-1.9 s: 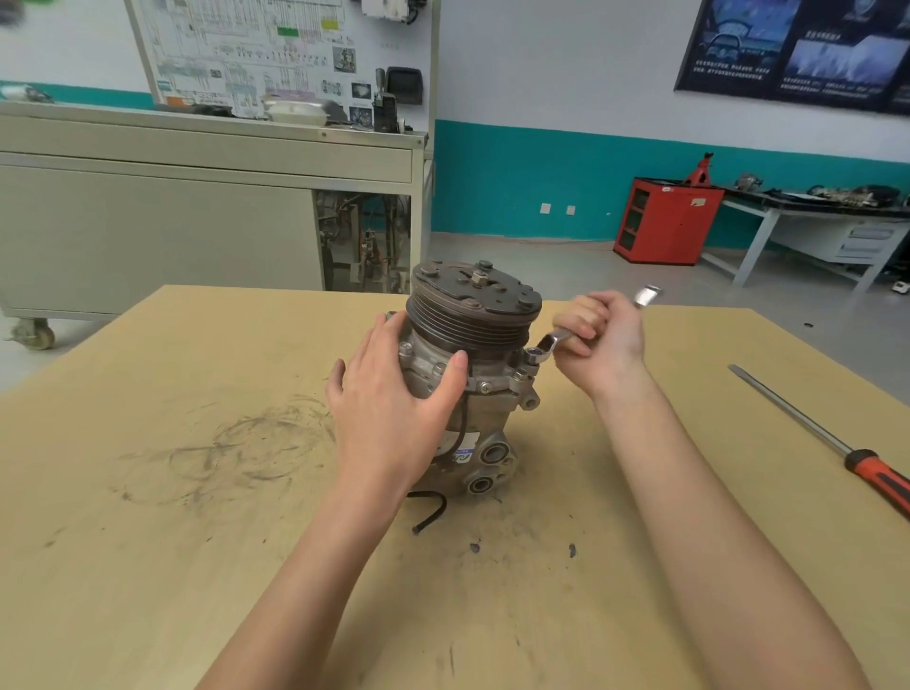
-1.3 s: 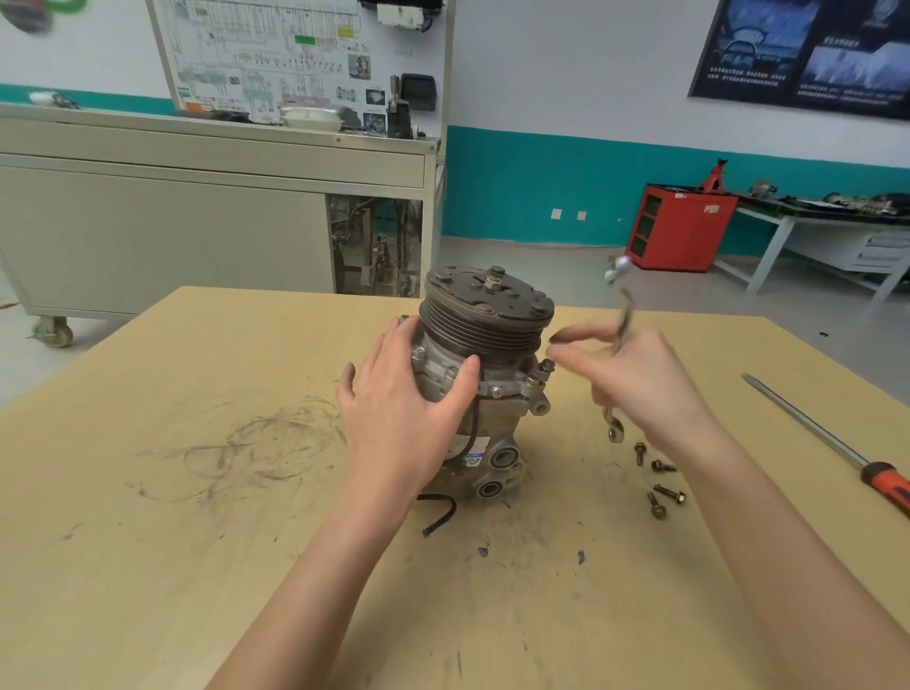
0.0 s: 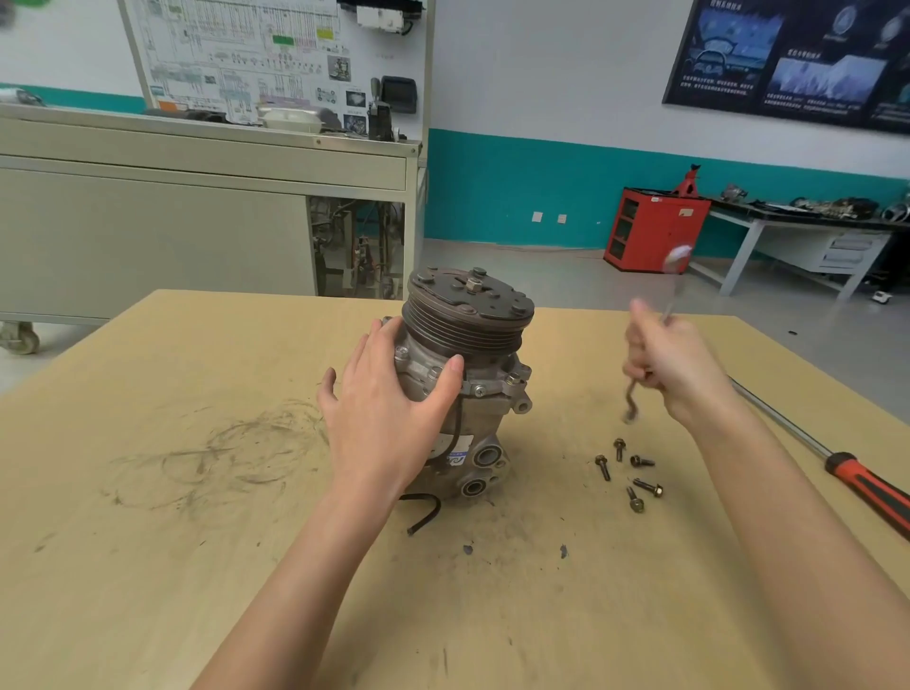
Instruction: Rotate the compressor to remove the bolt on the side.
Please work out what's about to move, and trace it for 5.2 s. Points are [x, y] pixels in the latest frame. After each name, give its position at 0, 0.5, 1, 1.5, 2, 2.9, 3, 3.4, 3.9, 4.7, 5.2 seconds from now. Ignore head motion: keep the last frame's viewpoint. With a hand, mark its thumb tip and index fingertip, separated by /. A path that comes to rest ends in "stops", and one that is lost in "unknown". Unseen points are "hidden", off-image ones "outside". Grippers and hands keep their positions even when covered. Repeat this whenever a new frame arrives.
silver offset ring wrench: [654, 337] [644, 407] [636, 425] [580, 321] [651, 362] [610, 364] [615, 369] [620, 399] [546, 309] [577, 382] [555, 323]
left hand: [456, 355]/[409, 312] [455, 370]/[415, 312] [465, 374]/[414, 322] [467, 370]/[419, 326] [490, 373]/[391, 333] [488, 375]/[392, 336] stops
right hand: [631, 301]/[629, 338] [639, 347]/[624, 404] [635, 363]/[613, 410] [571, 290]/[593, 307] [624, 313]/[629, 351] [583, 308]/[570, 360] [601, 303]/[562, 366] [599, 338]/[577, 399] [541, 266]/[532, 292] [564, 346]/[528, 374] [535, 306]/[555, 319]

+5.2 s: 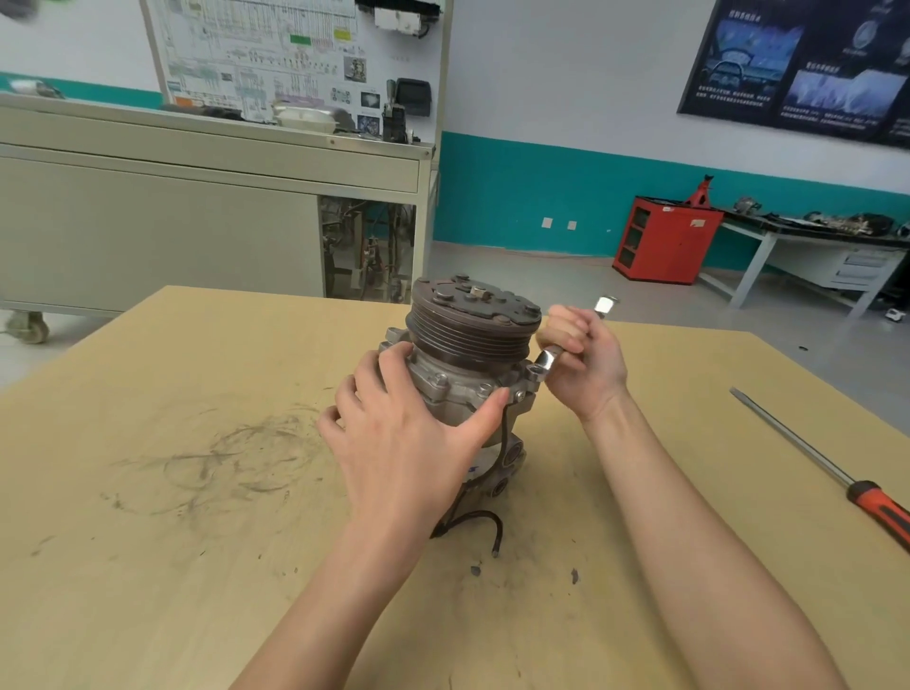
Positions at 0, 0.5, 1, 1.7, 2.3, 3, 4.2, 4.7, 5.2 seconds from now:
silver offset ring wrench: [572, 337] [671, 292] [597, 419] [586, 306] [635, 403] [593, 351] [643, 386] [652, 365] [607, 334]
right hand: [552, 319]/[572, 334] [677, 240]/[634, 281] [594, 356]/[544, 411] [583, 261]/[581, 292] [629, 355]/[588, 385] [589, 333]/[605, 351] [594, 318]/[589, 396] [626, 321]/[634, 363] [609, 283]/[569, 329]

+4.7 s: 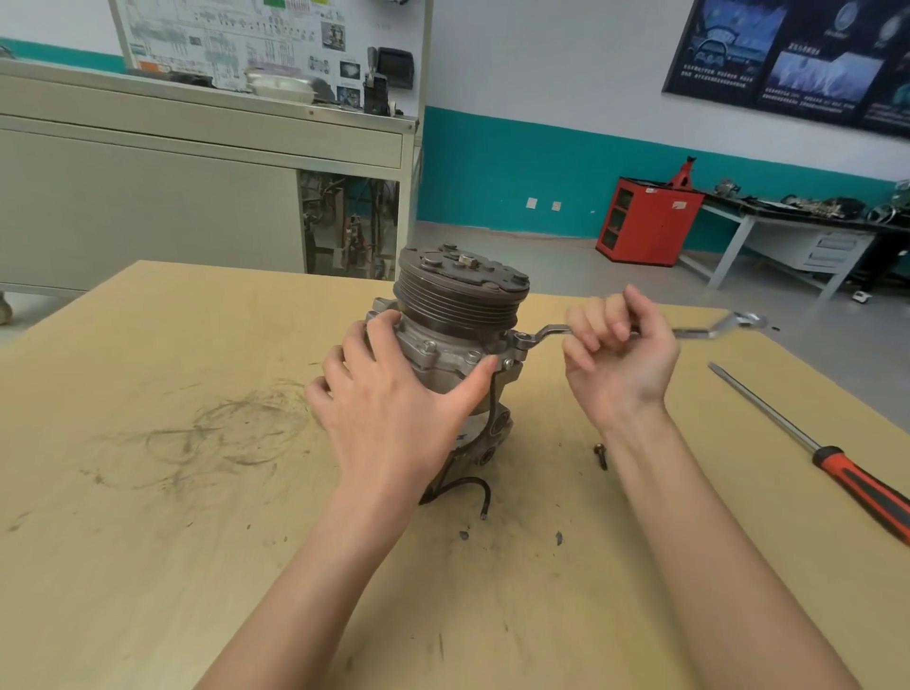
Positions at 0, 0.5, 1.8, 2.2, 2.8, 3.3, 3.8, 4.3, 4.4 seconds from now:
silver offset ring wrench: [637, 333] [593, 304] [567, 315] [660, 281] [600, 387] [582, 322] [578, 298] [604, 352] [561, 399]
right hand: [613, 290]/[620, 331] [596, 254]/[556, 300] [556, 304]/[544, 308] [615, 281]/[598, 297] [546, 363]/[549, 348] [569, 318]/[563, 318] [566, 273]/[549, 297] [542, 329]/[546, 341] [515, 370]/[543, 368]

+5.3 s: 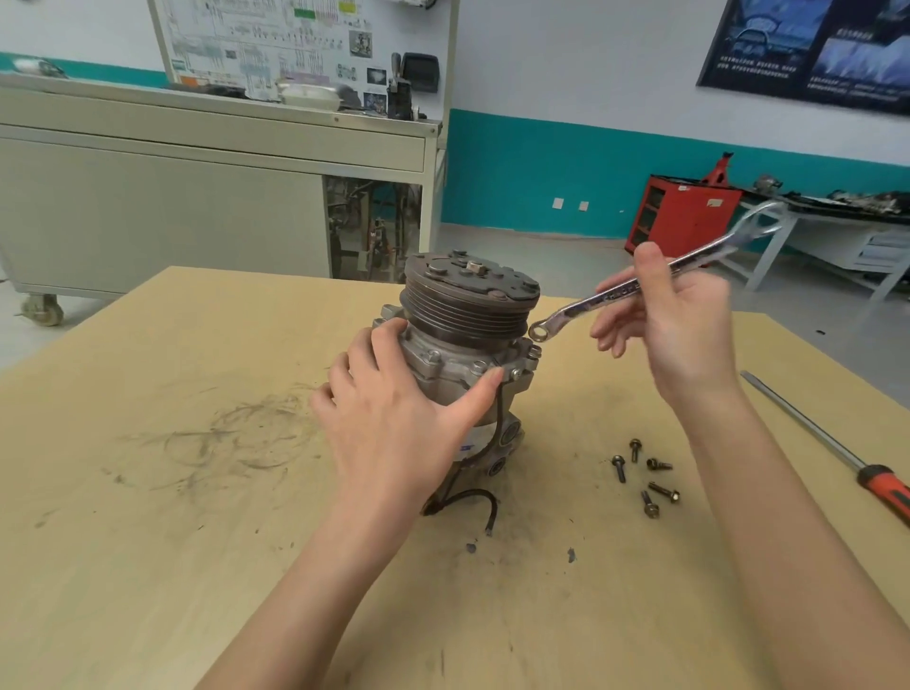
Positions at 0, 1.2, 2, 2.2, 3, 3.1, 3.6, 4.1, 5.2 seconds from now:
silver offset ring wrench: [651, 277] [652, 355] [560, 282] [619, 252] [586, 396] [662, 365] [528, 307] [669, 258] [642, 345]
right hand: [644, 240]/[599, 287] [625, 334]/[606, 344] [554, 261]/[540, 276] [600, 231]/[597, 269] [543, 365]/[547, 368] [624, 333]/[610, 348] [515, 292]/[483, 288] [644, 236]/[626, 271] [621, 334]/[614, 341]

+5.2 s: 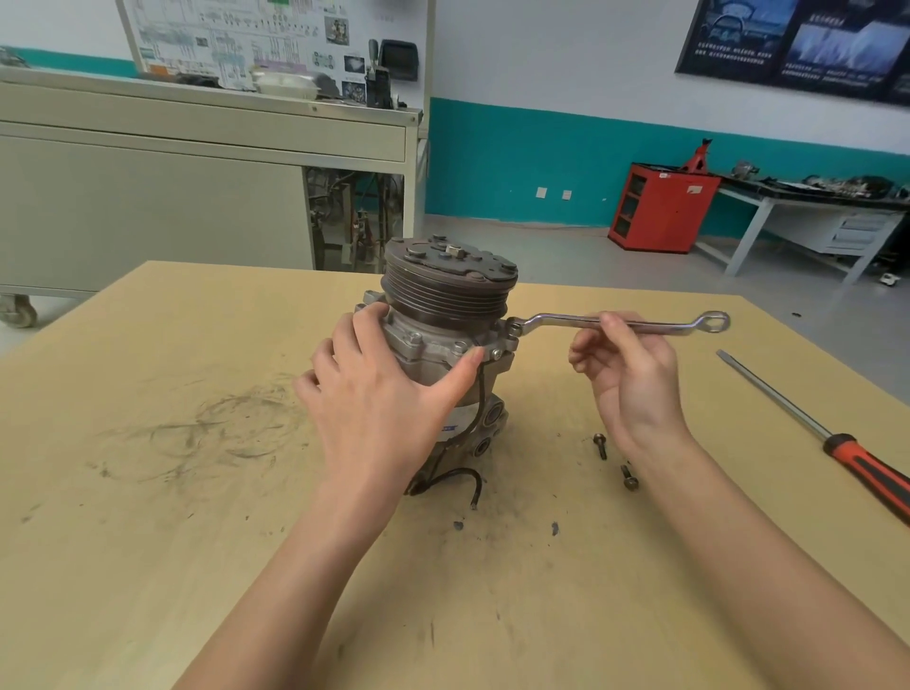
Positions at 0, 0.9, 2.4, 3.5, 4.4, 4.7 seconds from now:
silver offset ring wrench: [620, 326] [618, 362] [559, 386] [516, 314] [573, 358] [634, 343]
right hand: [600, 316]/[593, 322] [579, 331]/[560, 338] [517, 356]/[528, 339] [505, 287]/[500, 290] [526, 336]/[527, 327] [592, 306]/[565, 309]

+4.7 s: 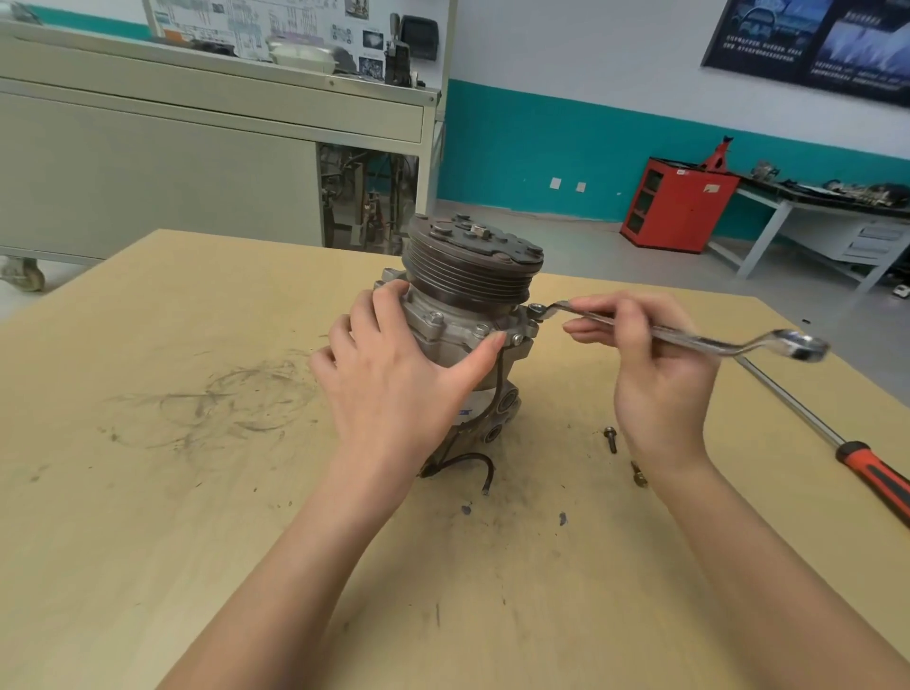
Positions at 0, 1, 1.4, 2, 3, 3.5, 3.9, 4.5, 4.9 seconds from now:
silver offset ring wrench: [661, 334] [657, 255] [632, 280] [654, 352] [556, 280] [655, 285] [600, 351] [663, 331] [558, 288]
right hand: [619, 293]/[591, 295] [630, 227]/[598, 256] [569, 268]/[567, 276] [614, 314]/[588, 306] [545, 252]/[530, 265] [587, 275]/[574, 280] [540, 322]/[556, 318] [629, 312]/[591, 315] [527, 273]/[523, 282]

